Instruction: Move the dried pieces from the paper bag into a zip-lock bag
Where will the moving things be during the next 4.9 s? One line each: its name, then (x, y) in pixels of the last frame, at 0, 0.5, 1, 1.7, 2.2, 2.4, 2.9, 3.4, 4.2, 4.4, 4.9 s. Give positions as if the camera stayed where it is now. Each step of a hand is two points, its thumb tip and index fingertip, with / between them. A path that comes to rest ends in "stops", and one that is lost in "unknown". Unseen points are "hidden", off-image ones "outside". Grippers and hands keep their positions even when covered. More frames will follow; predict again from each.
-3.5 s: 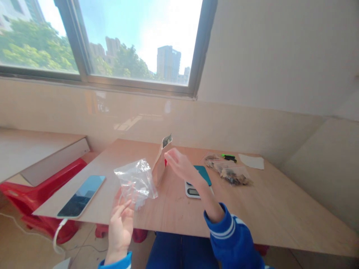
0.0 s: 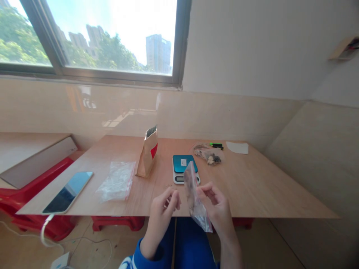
clear zip-lock bag: (196, 198) (183, 205) (190, 196) (176, 192) (171, 194) (165, 190) (152, 187) (147, 184) (141, 178) stops
handful of dark dried pieces: hidden hidden hidden (167, 183) (171, 190) (167, 185) (163, 182) (163, 167) (150, 130) stops
handful of brown dried pieces: hidden hidden hidden hidden hidden hidden (155, 200) (151, 196) (144, 190) stops
left hand: (178, 193)/(176, 209) (176, 190)/(177, 200) (175, 197)/(169, 212) (160, 184)/(167, 177) (162, 192)/(163, 180) (153, 188)/(160, 178) (143, 183)/(148, 175) unknown
right hand: (196, 187)/(198, 195) (177, 194)/(181, 203) (209, 182)/(211, 189) (202, 184)/(202, 178) (167, 199)/(166, 180) (165, 195)/(166, 180) (163, 191)/(166, 180) (166, 171)/(168, 164) (156, 131)/(152, 135) (155, 129)/(151, 132) (152, 127)/(149, 127)

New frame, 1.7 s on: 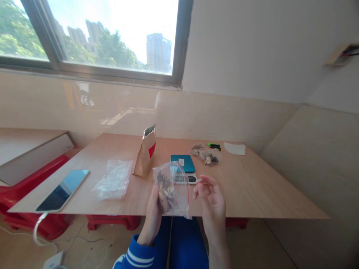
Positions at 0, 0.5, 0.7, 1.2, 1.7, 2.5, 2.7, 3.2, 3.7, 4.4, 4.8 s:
clear zip-lock bag: (172, 191) (168, 193) (164, 189) (152, 187) (149, 185) (143, 182) (144, 182) (144, 183) (144, 183) (148, 181) (151, 179)
handful of dark dried pieces: (164, 182) (168, 189) (164, 184) (159, 181) (160, 166) (148, 129) (149, 129) (148, 128) hidden hidden hidden
handful of brown dried pieces: hidden hidden hidden (151, 199) (147, 194) (141, 188) (141, 188) (141, 189) (141, 189) (146, 188) (148, 186)
left hand: (156, 183)/(164, 176) (159, 191)/(160, 179) (150, 186)/(157, 177) (140, 182)/(145, 174) unknown
right hand: (198, 184)/(199, 177) (163, 198)/(163, 179) (161, 194)/(163, 179) (159, 190)/(163, 179) (163, 170)/(166, 163) (154, 130)/(150, 134) (153, 128)/(149, 131) (150, 126)/(147, 125) (149, 129)/(144, 127) (155, 149)/(149, 153) (153, 187)/(141, 174)

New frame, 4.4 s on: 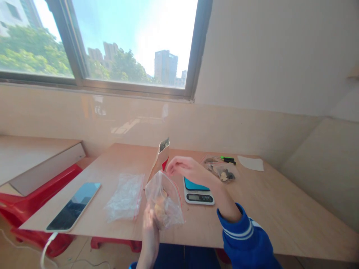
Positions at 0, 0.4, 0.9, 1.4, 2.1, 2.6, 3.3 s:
clear zip-lock bag: (163, 200) (170, 200) (173, 200) (171, 194) (151, 188) (150, 188) (136, 186)
handful of brown dried pieces: (160, 208) (166, 209) (175, 202) (180, 195) (166, 137) (164, 141) hidden
left hand: (154, 203)/(153, 195) (163, 214)/(162, 192) (172, 214)/(167, 211) (163, 205)/(163, 197) (141, 199)/(143, 194) (141, 200)/(142, 195) (128, 203)/(127, 195)
right hand: (174, 166)/(168, 172) (172, 211)/(159, 195) (174, 211)/(167, 197) (177, 201)/(172, 193) (164, 133)/(166, 137) (164, 139)/(164, 140) unknown

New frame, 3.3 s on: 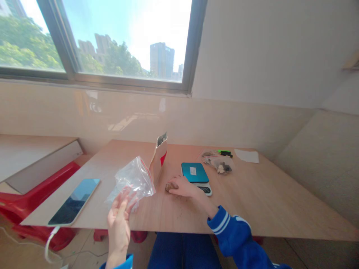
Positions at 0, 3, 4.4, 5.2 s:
clear zip-lock bag: (135, 180) (126, 189) stops
clear zip-lock bag: (223, 165) (181, 207) (206, 211) (194, 217)
left hand: (127, 196)/(126, 189) (176, 197)/(175, 198) (180, 198)/(188, 199) (185, 203)/(188, 207)

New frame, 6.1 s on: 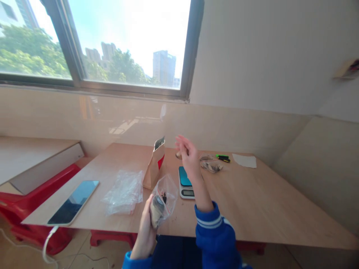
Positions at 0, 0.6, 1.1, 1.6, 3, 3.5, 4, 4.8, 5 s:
clear zip-lock bag: (163, 202) (157, 199) (164, 200) (157, 195) (154, 196) (161, 193) (165, 199) (140, 191) (138, 191)
dark dried piece: (164, 198) (158, 197) (171, 195) (164, 135) (161, 143) hidden hidden hidden hidden
handful of pale and dark dried pieces: (156, 211) (151, 211) (160, 211) (151, 209) (148, 207) (156, 206) (167, 203) (164, 139) (161, 141)
left hand: (155, 196)/(161, 193) (151, 194)/(155, 191) (157, 194)/(162, 193) (150, 198)/(155, 195) (145, 203)/(148, 191) (149, 199)/(151, 188) (154, 195)/(157, 193) (128, 194)/(132, 190) (126, 194)/(132, 190)
right hand: (181, 143)/(177, 136) (166, 158)/(161, 162) (166, 204)/(158, 199) (165, 136)/(164, 130) (161, 145)/(156, 148) (169, 185)/(164, 187) (167, 215)/(155, 203) (161, 140)/(161, 137) (160, 143)/(159, 138)

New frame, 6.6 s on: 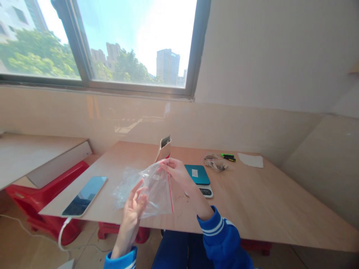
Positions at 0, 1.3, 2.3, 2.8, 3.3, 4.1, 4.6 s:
clear zip-lock bag: (155, 190) (132, 188) (135, 190) stops
clear zip-lock bag: (218, 164) (232, 174) (224, 233) (200, 220) (207, 208) (205, 211) (201, 217)
left hand: (147, 194)/(141, 181) (143, 178)/(143, 176) (210, 219)/(210, 224) (195, 202)/(188, 210) (192, 204)/(186, 210) (188, 204)/(191, 197) (187, 208)/(189, 200)
right hand: (159, 163)/(157, 166) (240, 173)/(237, 171) (226, 195)/(222, 188) (194, 212)/(192, 208) (215, 197)/(213, 198) (228, 198)/(224, 194) (199, 220)/(195, 197)

